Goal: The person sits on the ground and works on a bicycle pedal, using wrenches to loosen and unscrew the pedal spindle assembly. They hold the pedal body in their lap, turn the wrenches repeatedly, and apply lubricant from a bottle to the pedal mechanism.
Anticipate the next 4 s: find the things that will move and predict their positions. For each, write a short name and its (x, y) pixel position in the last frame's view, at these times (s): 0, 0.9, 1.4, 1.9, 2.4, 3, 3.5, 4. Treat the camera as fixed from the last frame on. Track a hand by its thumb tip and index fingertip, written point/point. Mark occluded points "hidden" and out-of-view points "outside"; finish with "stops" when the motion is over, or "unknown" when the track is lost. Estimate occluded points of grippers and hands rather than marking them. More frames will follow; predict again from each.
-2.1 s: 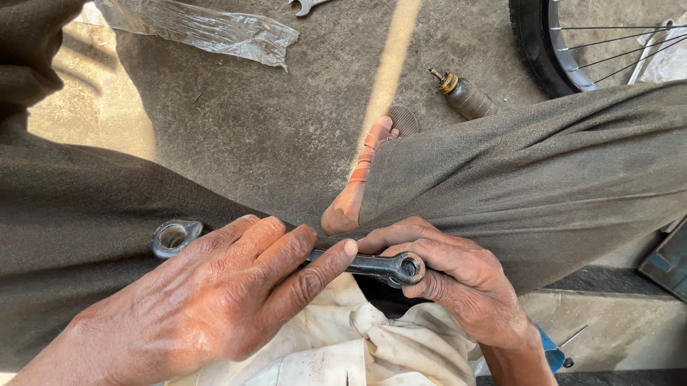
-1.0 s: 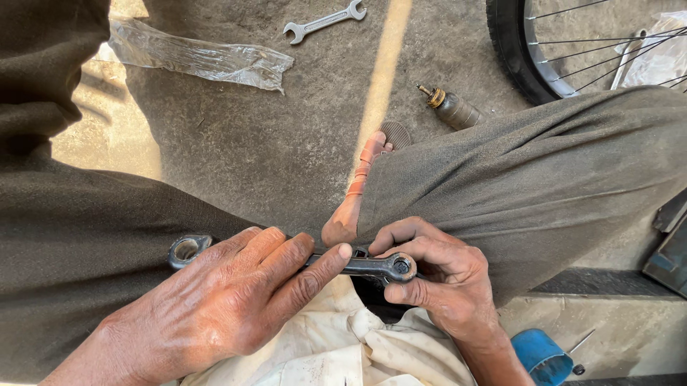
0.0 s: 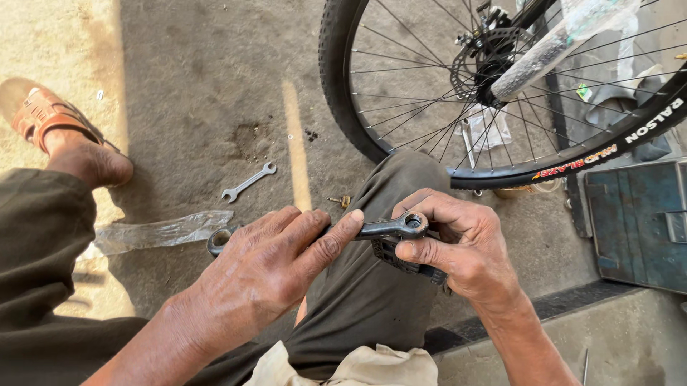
black metal crank arm: (326, 233) (292, 240) (329, 227) (381, 201) (355, 193) (355, 198) (365, 204) (366, 214)
black bicycle pedal: (410, 257) (375, 227) (408, 214) (424, 202) (425, 206) (426, 206) (431, 208) (439, 208)
left hand: (311, 271)/(356, 211) (308, 244)/(309, 228) (339, 246)/(337, 204) (384, 223)/(389, 175) (359, 216)/(357, 173) (360, 225)/(358, 178) (371, 227)/(369, 183) (368, 242)/(362, 198)
right hand: (403, 251)/(407, 240) (358, 234)/(356, 198) (373, 222)/(388, 199) (412, 207)/(410, 179) (424, 210)/(432, 185) (415, 209)/(433, 192) (427, 218)/(425, 193) (417, 219)/(416, 193)

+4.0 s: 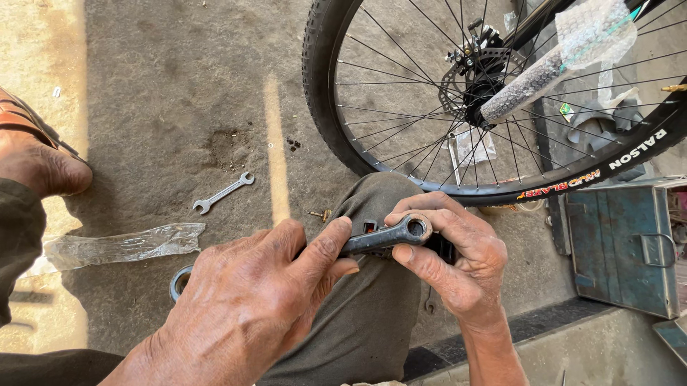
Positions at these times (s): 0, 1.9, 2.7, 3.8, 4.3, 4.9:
black metal crank arm: (343, 248) hidden (340, 259) (337, 262) (346, 268) (345, 268)
black bicycle pedal: (424, 244) hidden (401, 261) (382, 243) (384, 242) (388, 252)
left hand: (344, 280)/(340, 229) (302, 206)/(289, 148) (336, 292)/(338, 233) (338, 298)/(341, 237) (336, 310)/(337, 237) (336, 310)/(336, 238)
right hand: (399, 256)/(399, 225) (390, 225)/(382, 199) (382, 272)/(382, 235) (387, 262)/(386, 227) (383, 269)/(394, 237) (390, 274)/(393, 239)

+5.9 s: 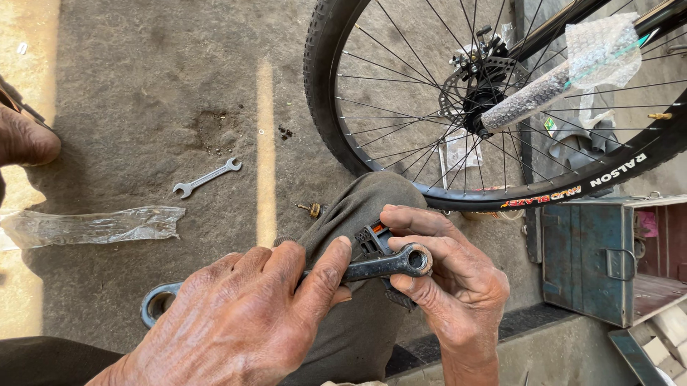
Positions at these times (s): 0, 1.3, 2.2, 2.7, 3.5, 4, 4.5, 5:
black metal crank arm: (305, 279) (256, 252) (252, 305) (305, 340) (307, 384) outside (304, 384) outside
black bicycle pedal: (389, 263) (343, 273) (322, 336) (345, 361) (356, 370) outside outside (338, 359)
left hand: (332, 317)/(333, 242) (273, 272)/(271, 196) (252, 326)/(262, 265) (301, 376)/(309, 310) outside/(337, 342) outside/(337, 358) outside/(346, 342) outside/(345, 361)
right hand: (395, 277)/(397, 241) (306, 326)/(324, 217) (288, 367)/(304, 274) (344, 356)/(337, 309) outside/(357, 344) outside/(356, 361) outside/(355, 355) outside/(369, 367)

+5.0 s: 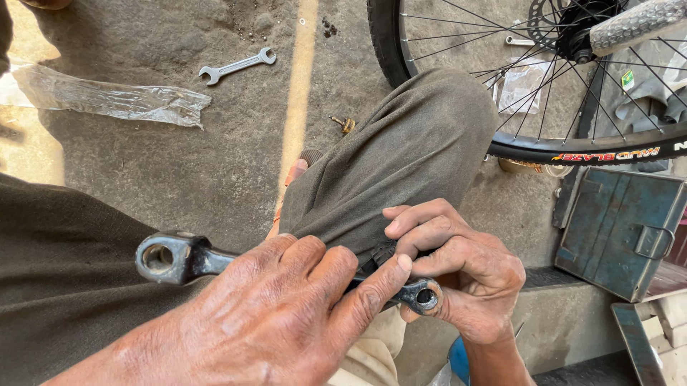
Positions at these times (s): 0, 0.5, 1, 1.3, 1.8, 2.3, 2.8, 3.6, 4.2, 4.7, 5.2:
black metal crank arm: (352, 281) (338, 257) (330, 247) (337, 252) (342, 255) (345, 266) (358, 263) (308, 155) (211, 256) (201, 240) (205, 246)
black bicycle pedal: (384, 257) (382, 285) (384, 281) (385, 280) (391, 281) (384, 263) (377, 244) (388, 198) (331, 320) (388, 259) (343, 244)
left hand: (356, 351)/(396, 258) (341, 300)/(386, 231) (358, 283)/(376, 210) (336, 286)/(376, 213) (335, 295)/(386, 229) (361, 316)/(384, 234) (369, 303)/(397, 222) (357, 163)/(381, 106) (223, 203)/(254, 190) (209, 241)/(222, 192) (219, 249)/(223, 195)
right hand: (410, 313)/(416, 270) (395, 304)/(390, 251) (376, 272)/(393, 222) (383, 266)/(400, 230) (403, 284)/(400, 234) (401, 287)/(404, 246) (414, 256)/(417, 227) (387, 197)/(399, 145) (348, 290)/(343, 248) (393, 268)/(404, 206) (348, 248)/(350, 199)

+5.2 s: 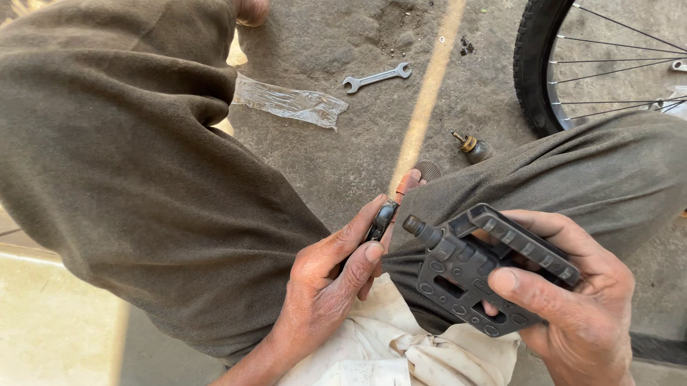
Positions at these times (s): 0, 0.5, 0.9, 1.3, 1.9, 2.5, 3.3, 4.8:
black metal crank arm: (363, 244) (371, 249) (382, 246) (388, 246) (409, 246) (418, 248) (424, 252) (431, 263)
black bicycle pedal: (494, 270) (491, 270) (501, 260) (495, 269) (514, 277) (494, 290) (475, 280) (477, 292)
left hand: (378, 250)/(381, 201) (388, 259)/(386, 202) (393, 259)/(390, 201) (397, 261)/(396, 206) (415, 261)/(419, 207) (418, 271)/(423, 217) (417, 273)/(428, 219) (427, 277)/(439, 224)
right hand: (502, 275)/(504, 225) (495, 270)/(494, 221) (483, 281)/(503, 225) (479, 288)/(492, 257) (500, 327)/(495, 248) (446, 260)/(446, 241) (450, 268)/(443, 248) (458, 287)/(453, 262)

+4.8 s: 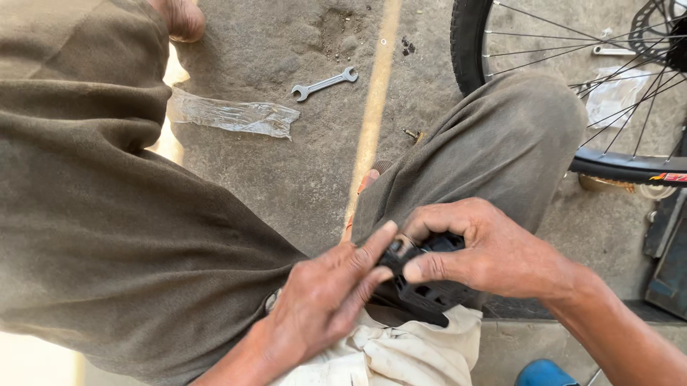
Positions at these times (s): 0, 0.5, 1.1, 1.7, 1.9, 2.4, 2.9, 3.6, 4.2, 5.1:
black metal crank arm: (384, 261) (357, 230) (400, 242) (389, 279) (356, 235) (389, 209) (378, 176) (347, 119) (267, 60) (321, 76)
black bicycle pedal: (429, 283) (420, 269) (419, 289) (444, 312) (441, 280) (476, 251) (437, 43) (464, 28) outside outside
silver open-ended wrench: (324, 84) (324, 84) (324, 84) (324, 84) (324, 84) (324, 84) (324, 84) (324, 84) (320, 94) (408, 67)
left hand: (383, 275)/(387, 222) (385, 238)/(392, 198) (407, 266)/(424, 236) (397, 312)/(356, 280) (384, 249)/(347, 260) (389, 213)/(364, 244) (355, 129)/(384, 172) (364, 123)/(352, 137) (256, 72)/(291, 106) (324, 80)/(324, 109)
right hand: (411, 280)/(406, 257) (417, 248)/(397, 223) (440, 276)/(422, 249) (438, 331)/(441, 291) (452, 269)/(450, 230) (509, 232)/(497, 172) (539, 55)/outside outside (343, 111)/(330, 72) (431, 106)/(414, 84)

